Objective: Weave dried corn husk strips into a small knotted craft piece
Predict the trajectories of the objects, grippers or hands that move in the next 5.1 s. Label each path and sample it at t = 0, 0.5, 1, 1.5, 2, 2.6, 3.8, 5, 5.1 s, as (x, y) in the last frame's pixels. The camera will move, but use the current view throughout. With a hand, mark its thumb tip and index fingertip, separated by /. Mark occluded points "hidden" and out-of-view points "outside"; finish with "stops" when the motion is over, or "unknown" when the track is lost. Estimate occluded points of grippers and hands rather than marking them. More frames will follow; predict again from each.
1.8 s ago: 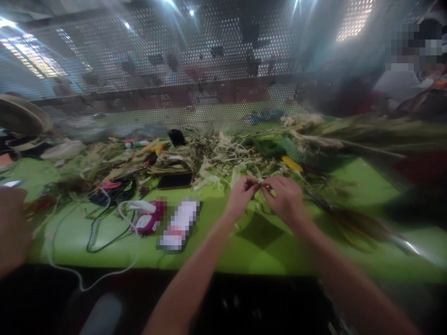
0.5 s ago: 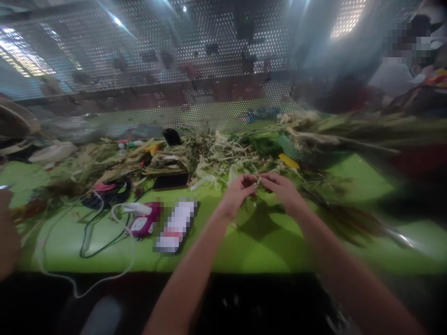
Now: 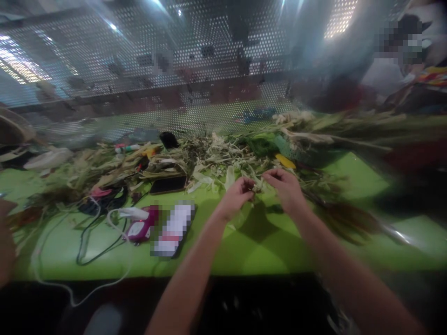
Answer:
left hand: (256, 194)/(253, 185) (251, 188)/(249, 179) (252, 183)/(249, 187) (255, 191)/(259, 191) (258, 190)/(258, 189) (261, 189)/(260, 186) (249, 179)/(246, 184) stops
right hand: (263, 175)/(265, 177) (254, 184)/(259, 185) (258, 182)/(260, 183) (257, 183)/(256, 181) (261, 176)/(262, 175) (259, 180)/(264, 182) (253, 188)/(256, 190) (253, 183)/(257, 177) (253, 184)/(256, 184)

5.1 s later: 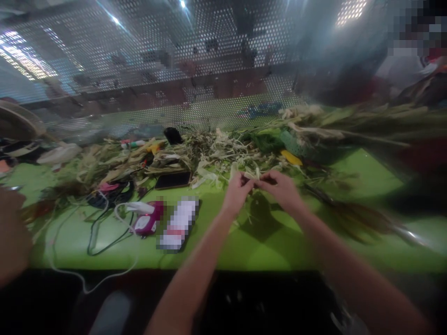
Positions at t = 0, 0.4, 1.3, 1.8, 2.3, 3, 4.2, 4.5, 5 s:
left hand: (256, 177)/(252, 180) (260, 183)/(257, 181) (259, 179)/(255, 188) (259, 180)/(255, 186) (259, 181)/(258, 185) (262, 186)/(260, 186) (261, 182)/(259, 180) (261, 180)/(258, 179) (260, 178)/(257, 184)
right hand: (258, 181)/(261, 180) (261, 179)/(265, 180) (263, 182)/(262, 178) (263, 180)/(266, 176) (263, 177)/(266, 178) stops

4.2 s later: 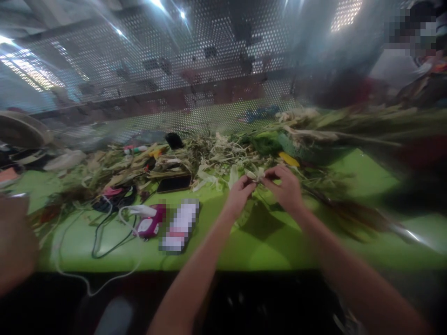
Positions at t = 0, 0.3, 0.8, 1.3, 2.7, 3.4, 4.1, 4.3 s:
small woven corn husk piece: (258, 179) (257, 179) (256, 182) (259, 183) (262, 182) (265, 182) (276, 217) (269, 207)
left hand: (259, 184)/(258, 181) (258, 181)/(256, 181) (258, 180)/(255, 185) (264, 190)/(259, 185) (263, 186)/(264, 187) (262, 189)/(263, 192) (273, 217)/(272, 219) (266, 206)/(262, 210)
right hand: (263, 178)/(265, 179) (260, 179)/(264, 175) (261, 177)/(262, 177) (263, 176)/(264, 176) (261, 179)/(264, 178) (267, 172)/(268, 171) (256, 203)/(249, 203) unknown

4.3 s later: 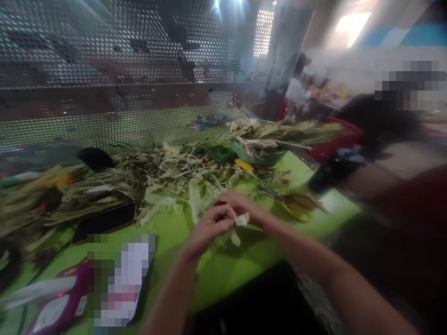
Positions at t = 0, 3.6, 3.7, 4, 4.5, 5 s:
small woven corn husk piece: (237, 222) hidden hidden (241, 217) (243, 214) (223, 200)

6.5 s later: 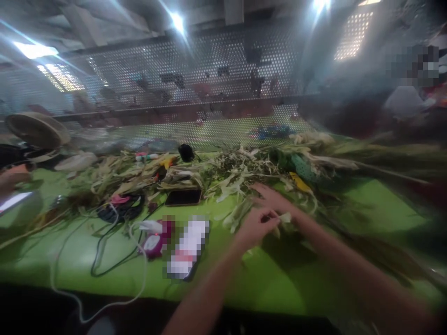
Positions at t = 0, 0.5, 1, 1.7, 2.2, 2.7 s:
small woven corn husk piece: (281, 220) (271, 208) (272, 209) (264, 203) (255, 198) (249, 191)
thin dried corn husk strip: hidden hidden hidden (225, 165) (228, 140) (265, 179)
left hand: (281, 221)/(278, 225) (270, 209)/(269, 213) (270, 212)/(271, 215) (264, 205)/(263, 210) (256, 197)/(255, 204) (250, 194)/(249, 195)
right hand: (252, 198)/(249, 187) (279, 203)/(274, 203) (280, 204)/(276, 202) (230, 167)/(226, 168) (228, 156)/(228, 152) (287, 204)/(283, 195)

